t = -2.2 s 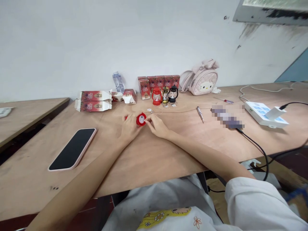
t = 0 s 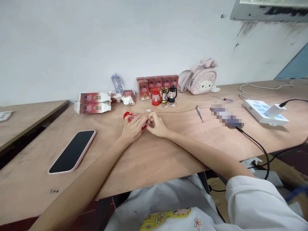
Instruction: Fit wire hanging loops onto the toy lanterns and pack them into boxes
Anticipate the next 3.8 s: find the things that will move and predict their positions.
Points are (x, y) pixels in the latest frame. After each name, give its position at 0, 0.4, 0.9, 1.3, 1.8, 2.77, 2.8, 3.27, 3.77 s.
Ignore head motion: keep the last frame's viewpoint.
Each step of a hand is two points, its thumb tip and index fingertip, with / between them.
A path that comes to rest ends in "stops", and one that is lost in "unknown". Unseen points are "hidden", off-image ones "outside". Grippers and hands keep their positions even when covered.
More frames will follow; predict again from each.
left hand: (142, 124)/(149, 118) (142, 124)/(149, 118) (142, 123)/(148, 117) (142, 123)/(148, 117) (142, 122)/(145, 120) (144, 124)/(145, 118) (144, 124)/(146, 118) (144, 124)/(146, 118) (141, 120)/(134, 110)
right hand: (147, 127)/(149, 120) (147, 126)/(149, 120) (147, 125)/(149, 120) (144, 124)/(149, 120) (147, 118)/(150, 115) (144, 122)/(147, 121) (144, 122)/(147, 122) (144, 122)/(147, 122) (159, 115)/(155, 111)

